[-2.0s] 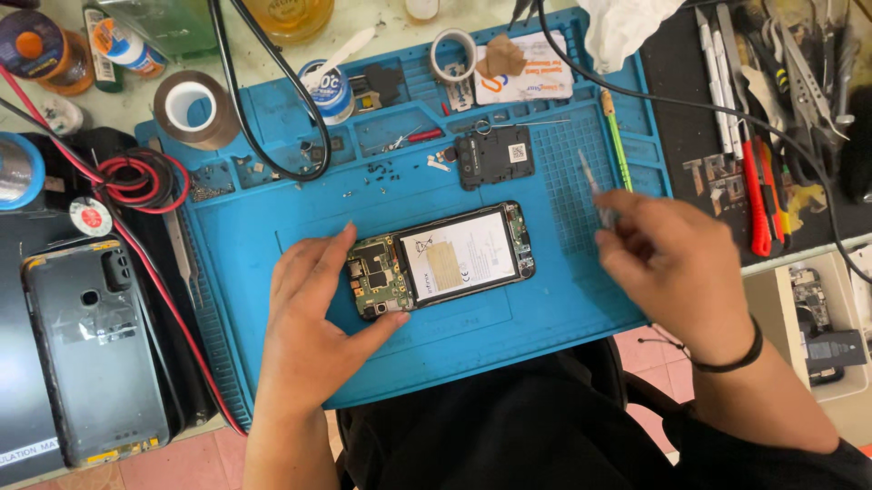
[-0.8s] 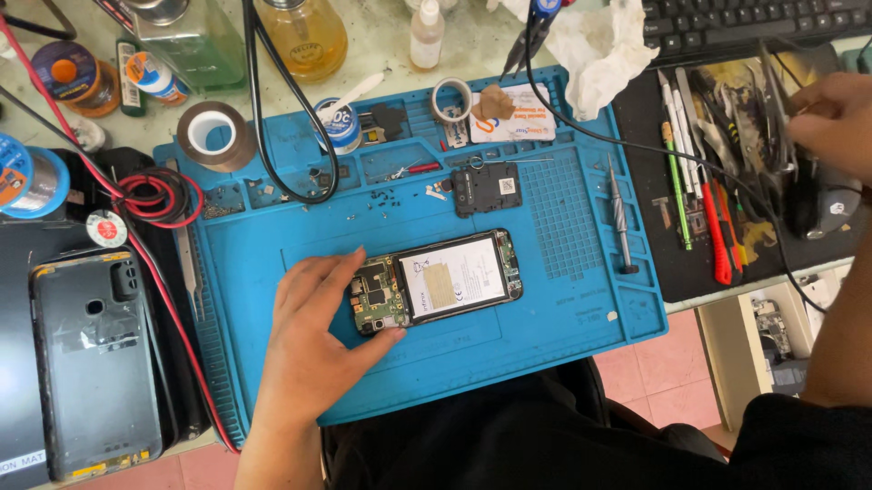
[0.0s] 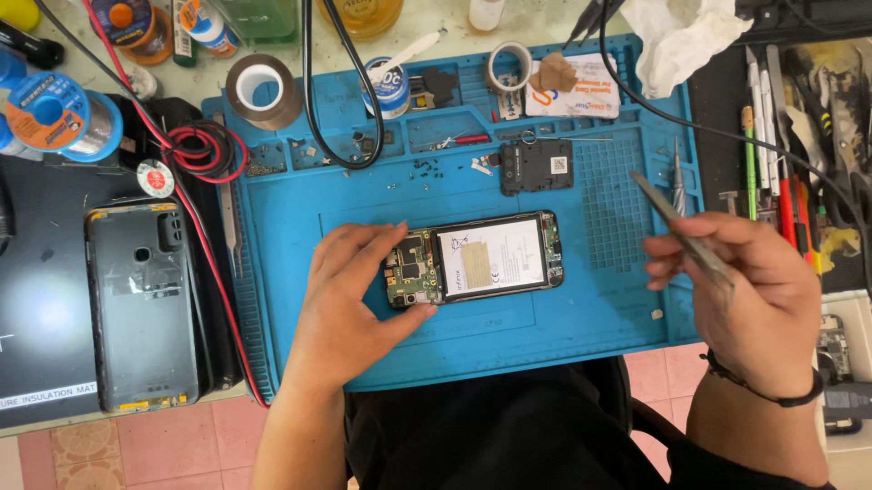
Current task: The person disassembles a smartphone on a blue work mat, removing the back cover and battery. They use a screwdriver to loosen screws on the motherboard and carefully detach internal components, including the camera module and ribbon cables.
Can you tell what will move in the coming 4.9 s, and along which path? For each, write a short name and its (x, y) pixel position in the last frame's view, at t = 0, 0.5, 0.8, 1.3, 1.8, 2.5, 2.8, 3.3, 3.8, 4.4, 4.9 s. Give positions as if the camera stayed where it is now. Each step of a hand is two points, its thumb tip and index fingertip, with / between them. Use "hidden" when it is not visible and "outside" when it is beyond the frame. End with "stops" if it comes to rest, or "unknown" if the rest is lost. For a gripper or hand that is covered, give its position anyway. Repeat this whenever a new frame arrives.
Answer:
curved metal tweezers: (684, 235) (618, 289) (591, 293) (581, 292) (576, 292) (576, 294) (577, 288) (642, 266) (637, 295) stops
left hand: (425, 311)/(402, 229) (425, 310)/(404, 231) (426, 310)/(403, 231) (429, 311)/(400, 224) (430, 312)/(399, 222) (429, 311)/(398, 224) (430, 312)/(399, 225) (428, 311)/(397, 221) (429, 312)/(385, 217) (427, 316)/(310, 197) (424, 315)/(308, 196)
right hand: (693, 253)/(684, 218) (604, 311)/(629, 292) (578, 303)/(585, 278) (569, 305)/(577, 285) (560, 296)/(577, 289) (558, 292)/(574, 290) (563, 287)/(579, 285) (617, 256)/(649, 231) (589, 270)/(593, 224) (407, 245)/(384, 247) (413, 243)/(370, 248)

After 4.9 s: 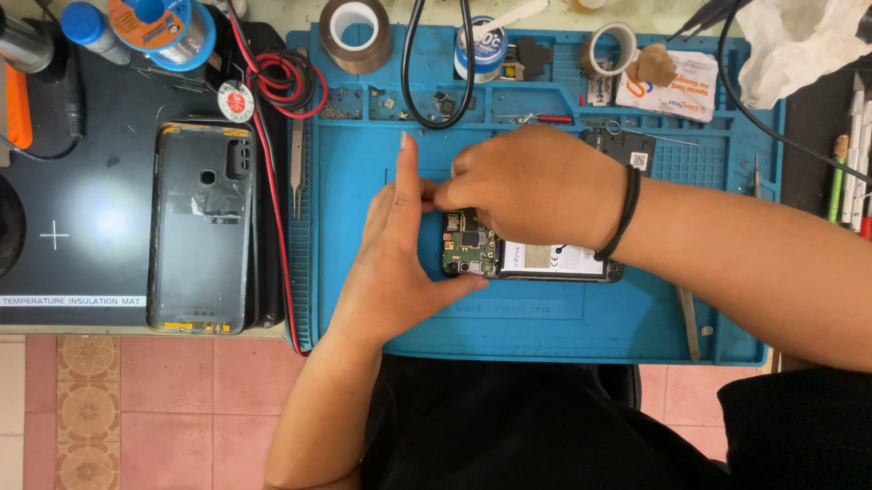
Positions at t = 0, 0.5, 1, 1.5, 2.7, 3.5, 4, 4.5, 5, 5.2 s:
green phone motherboard: (469, 244) (469, 249) (471, 241) (466, 238) (543, 173) (584, 139) (584, 142) (587, 139) (586, 117) (580, 135)
left hand: (480, 284)/(399, 139) (482, 285)/(398, 143) (482, 287)/(419, 145) (479, 289)/(433, 153) (523, 236)/(500, 120) (564, 190)/(550, 85) (563, 194)/(551, 88) (550, 182)/(545, 84) (564, 178)/(580, 127) (557, 168)/(570, 136)
right hand: (482, 210)/(437, 208) (472, 216)/(443, 213) (470, 217)/(449, 202) (476, 206)/(466, 199) (600, 161)/(584, 133) (630, 163)/(640, 95) (628, 166)/(633, 101) (631, 167)/(638, 99) (586, 186)/(638, 114) (635, 153)/(686, 88)

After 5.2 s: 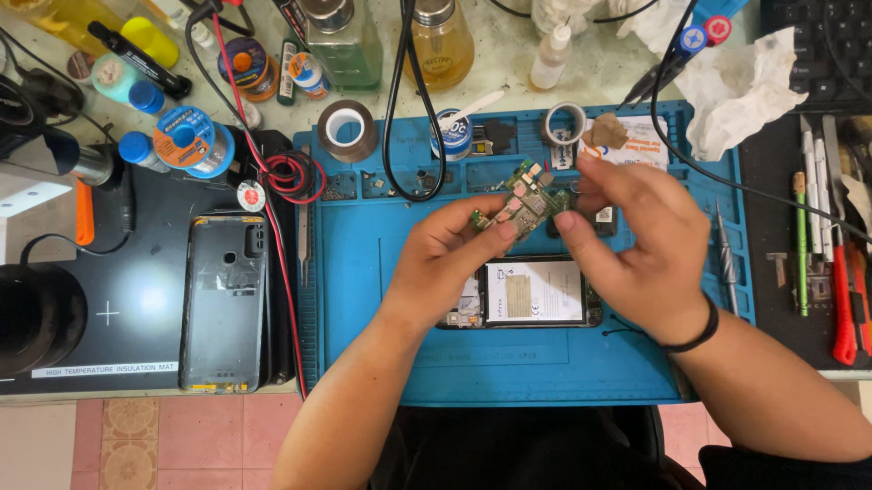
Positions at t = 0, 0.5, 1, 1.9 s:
left hand: (508, 231)/(518, 203) (509, 234)/(487, 174) (482, 211)/(487, 173) (481, 210)/(486, 171)
right hand: (566, 215)/(587, 164) (566, 225)/(560, 200) (566, 218)/(564, 200) (565, 222)/(566, 205)

